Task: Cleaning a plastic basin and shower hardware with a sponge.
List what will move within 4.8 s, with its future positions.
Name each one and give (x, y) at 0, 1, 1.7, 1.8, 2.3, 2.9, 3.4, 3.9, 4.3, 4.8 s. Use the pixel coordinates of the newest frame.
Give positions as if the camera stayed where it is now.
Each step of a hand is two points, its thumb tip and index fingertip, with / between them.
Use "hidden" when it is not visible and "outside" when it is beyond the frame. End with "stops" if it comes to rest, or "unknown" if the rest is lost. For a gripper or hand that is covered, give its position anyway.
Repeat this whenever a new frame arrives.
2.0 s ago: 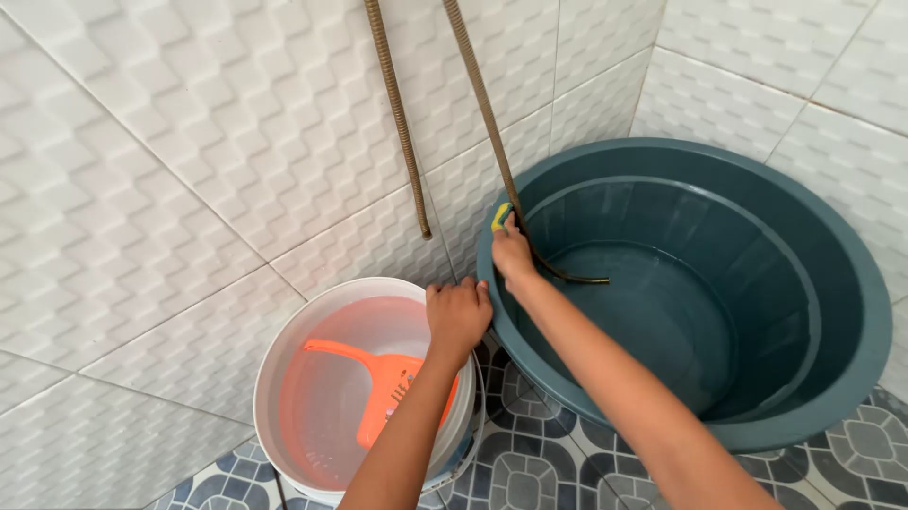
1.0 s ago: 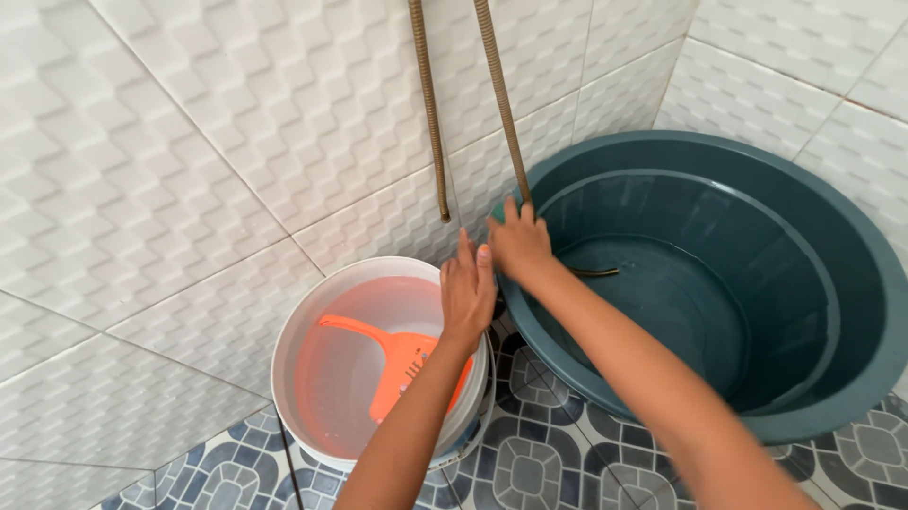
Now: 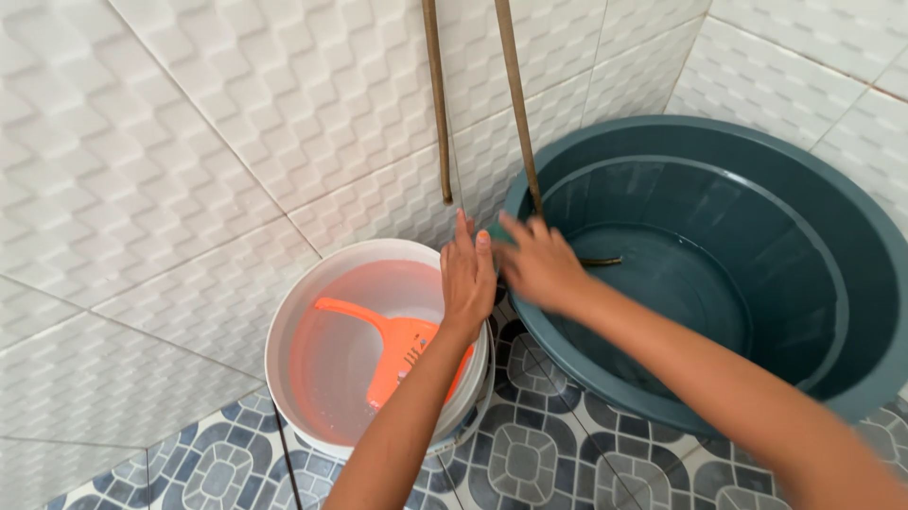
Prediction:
yellow and green sponge: (498, 231) (679, 423) (859, 369) (872, 328) (870, 387) (850, 250) (871, 272) (871, 275) (864, 273) (869, 281)
left hand: (482, 236)/(458, 212) (508, 259)/(485, 241) (723, 407)/(700, 389) (741, 428)/(709, 402) (799, 447)/(761, 424) (802, 443)/(762, 422) (801, 448)/(768, 426) (777, 439)/(759, 422) (745, 416)/(759, 404) (749, 421)/(764, 392)
right hand: (505, 270)/(490, 245) (701, 479)/(658, 437) (889, 409)/(853, 378) (894, 365)/(860, 329) (849, 424)/(862, 373) (839, 267)/(865, 237) (850, 292)/(876, 257) (847, 297)/(882, 259) (838, 297)/(873, 259) (840, 302)/(878, 265)

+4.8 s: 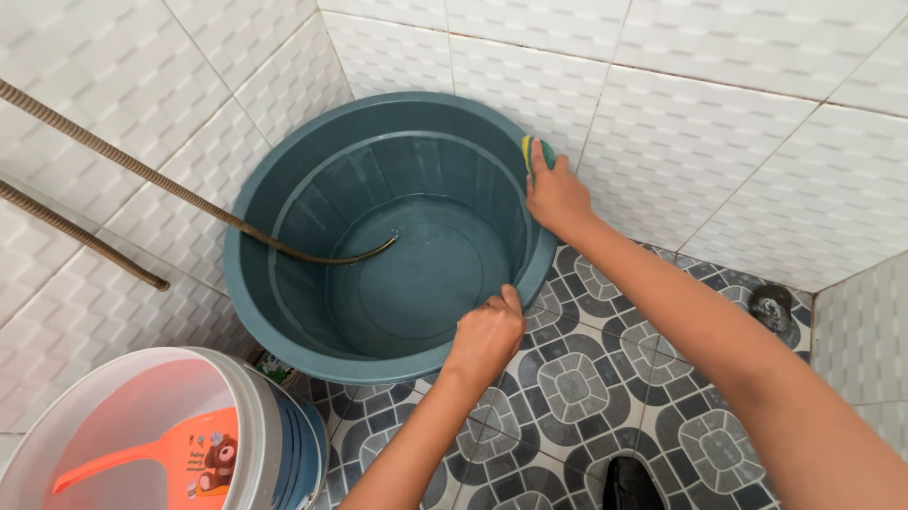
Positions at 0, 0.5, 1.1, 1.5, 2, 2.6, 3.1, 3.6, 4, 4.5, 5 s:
yellow and green sponge: (538, 154) (555, 217) (549, 249) (521, 137) (564, 220) (491, 114) (558, 216) (488, 115) (550, 233) (499, 115) (565, 153)
left hand: (502, 315)/(502, 286) (503, 312)/(493, 282) (535, 312)/(510, 307) (534, 309)/(510, 300) (544, 313)/(522, 308) (531, 312)/(514, 290) (545, 310)/(524, 294) (538, 305)/(519, 292) (541, 303)/(519, 282) (537, 296)/(517, 285) (541, 296)/(520, 292)
right hand: (530, 180)/(537, 139) (536, 238)/(540, 200) (537, 277)/(535, 227) (516, 156)/(509, 127) (556, 240)/(560, 194) (493, 134)/(482, 103) (545, 242)/(552, 196) (490, 138)/(478, 102) (531, 256)/(553, 204) (510, 144)/(497, 97) (571, 150)/(562, 134)

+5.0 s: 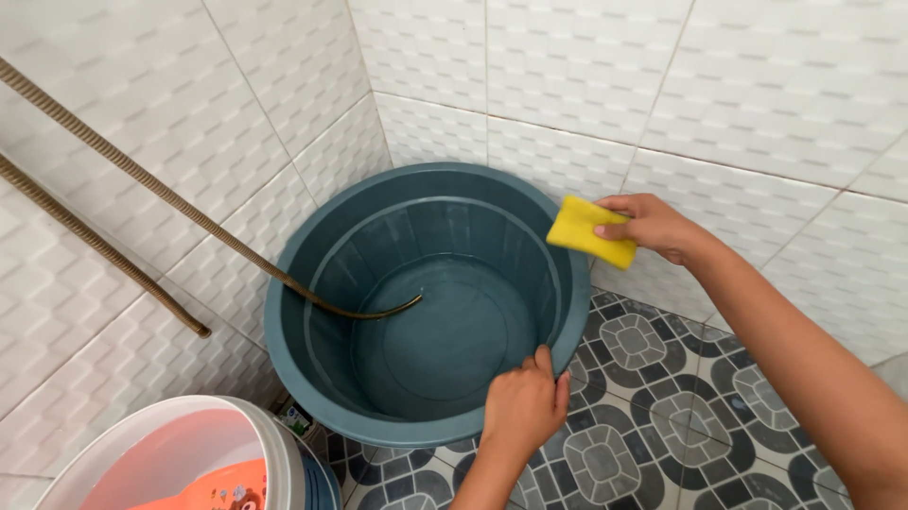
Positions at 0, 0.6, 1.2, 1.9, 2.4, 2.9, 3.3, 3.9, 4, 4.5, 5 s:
yellow and green sponge: (590, 232) (557, 240) (578, 212) (573, 333) (577, 245) (555, 228) (534, 207) (553, 260) (528, 203) (553, 303) (535, 193)
right hand: (596, 231)/(587, 214) (547, 231)/(568, 229) (569, 209)/(587, 201) (584, 331)/(548, 313) (603, 261)/(556, 238) (560, 251)/(554, 216) (550, 248)/(544, 231) (556, 253)/(560, 247) (532, 226)/(530, 222) (564, 305)/(576, 295) (536, 234)/(541, 224)

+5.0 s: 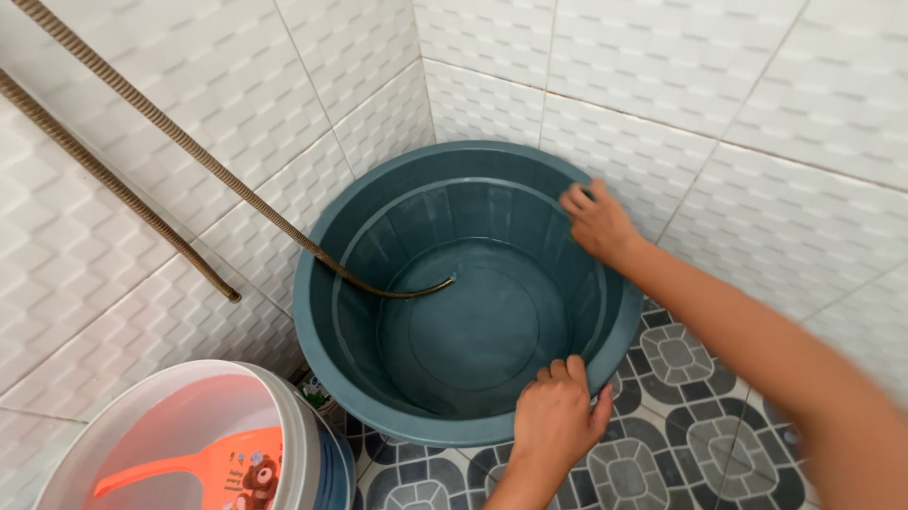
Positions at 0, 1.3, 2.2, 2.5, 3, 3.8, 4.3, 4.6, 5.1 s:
yellow and green sponge: (585, 195) (391, 199) (612, 244) (556, 176) (620, 274) (599, 216) (605, 222) (567, 183) (621, 286)
left hand: (607, 388)/(574, 385) (319, 308)/(293, 310) (323, 311)/(290, 315) (321, 309)/(290, 315) (322, 309)/(290, 315) (325, 310)/(291, 315) (328, 306)/(297, 312) (328, 306)/(296, 315) (330, 297)/(300, 306)
right hand: (582, 239)/(588, 228) (409, 208)/(385, 202) (604, 275)/(612, 227) (548, 201)/(547, 161) (609, 294)/(636, 256) (581, 234)/(602, 197) (597, 236)/(609, 203) (565, 200)/(565, 170) (606, 314)/(624, 287)

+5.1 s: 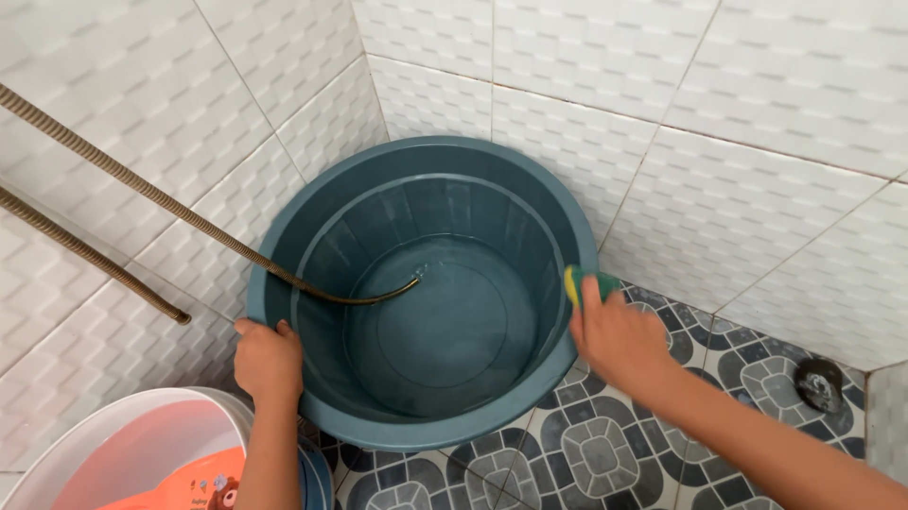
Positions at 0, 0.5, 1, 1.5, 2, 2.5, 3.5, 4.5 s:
yellow and green sponge: (589, 289) (529, 165) (601, 236) (550, 169) (604, 240) (556, 182) (561, 207) (568, 202)
left hand: (284, 320)/(252, 333) (292, 318)/(259, 329) (293, 306)/(251, 298) (293, 319)/(255, 281) (300, 321)/(263, 282) (285, 315)/(253, 284) stops
right hand: (575, 319)/(592, 289) (528, 193)/(515, 158) (588, 260)/(603, 215) (545, 188)/(551, 152) (595, 264)/(606, 221) (551, 203)/(561, 167) (558, 234)/(562, 186) (562, 228)/(561, 183)

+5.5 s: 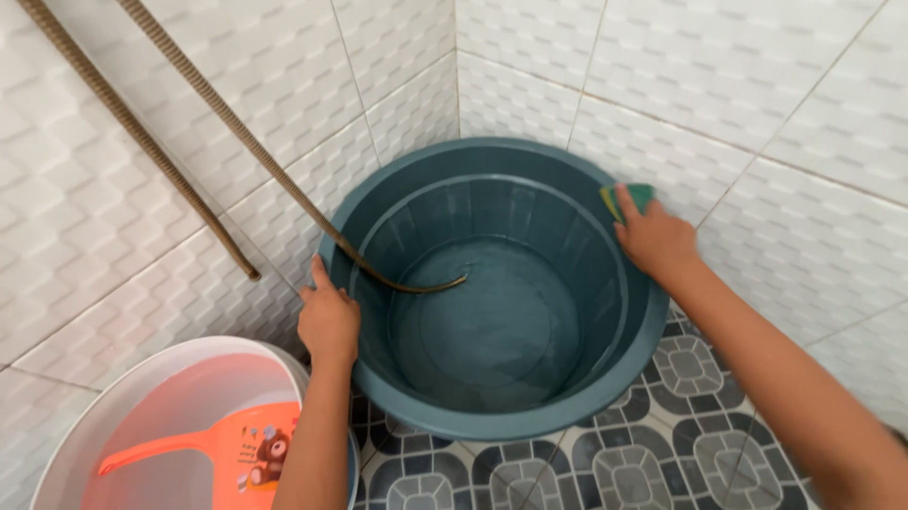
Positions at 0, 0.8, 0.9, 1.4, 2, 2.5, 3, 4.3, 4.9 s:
yellow and green sponge: (626, 201) (586, 172) (582, 167) (652, 212) (431, 153) (437, 151) (367, 192) (349, 229) (330, 169)
right hand: (617, 228)/(619, 185) (582, 194)/(569, 165) (587, 194)/(572, 164) (630, 235)/(636, 216) (421, 182)/(421, 151) (442, 180)/(432, 148) (370, 233)/(359, 196) (366, 253)/(334, 226) (340, 194)/(335, 144)

